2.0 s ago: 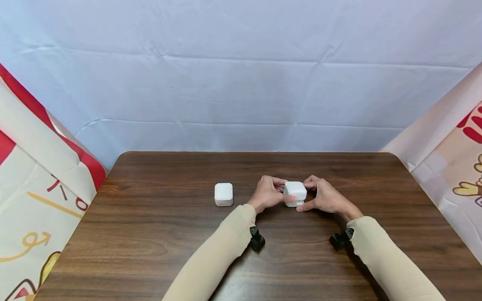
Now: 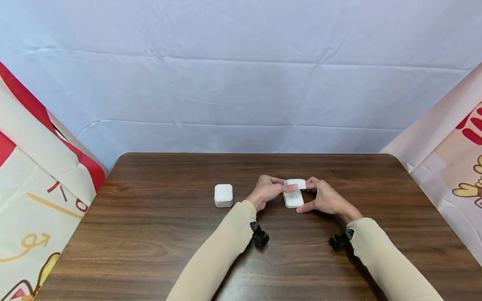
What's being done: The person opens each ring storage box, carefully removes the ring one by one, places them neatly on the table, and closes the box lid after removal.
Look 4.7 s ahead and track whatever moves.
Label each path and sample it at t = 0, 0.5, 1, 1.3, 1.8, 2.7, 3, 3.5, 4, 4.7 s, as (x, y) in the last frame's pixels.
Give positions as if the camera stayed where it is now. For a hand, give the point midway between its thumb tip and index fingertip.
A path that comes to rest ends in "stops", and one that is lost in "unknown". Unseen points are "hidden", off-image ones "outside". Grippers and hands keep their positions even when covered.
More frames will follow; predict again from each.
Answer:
left hand: (298, 185) (297, 184) (296, 183) (294, 180) (293, 186) (300, 199) stops

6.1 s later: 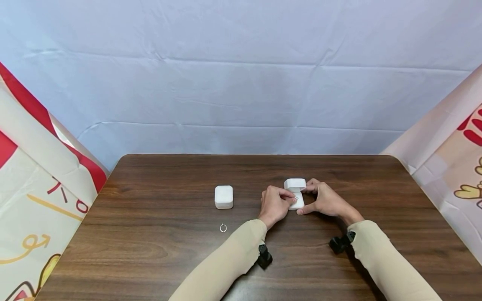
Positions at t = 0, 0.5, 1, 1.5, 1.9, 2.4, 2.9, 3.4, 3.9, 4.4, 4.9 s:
silver ring: (297, 198) (297, 199) (297, 205) (300, 221) (302, 232) (302, 236) stops
left hand: (301, 198) (302, 198) (302, 204) (307, 221) (308, 231) (308, 234) (307, 236) (306, 235) (306, 235) (305, 235) (302, 224)

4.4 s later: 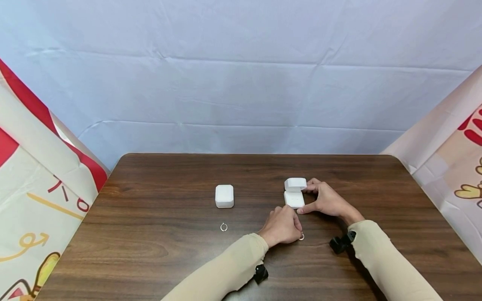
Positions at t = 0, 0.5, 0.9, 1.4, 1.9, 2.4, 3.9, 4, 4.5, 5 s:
left hand: (306, 234) (303, 223) (294, 200) (293, 187) (295, 182) (296, 184) (299, 192) (299, 193) (299, 196) (299, 197)

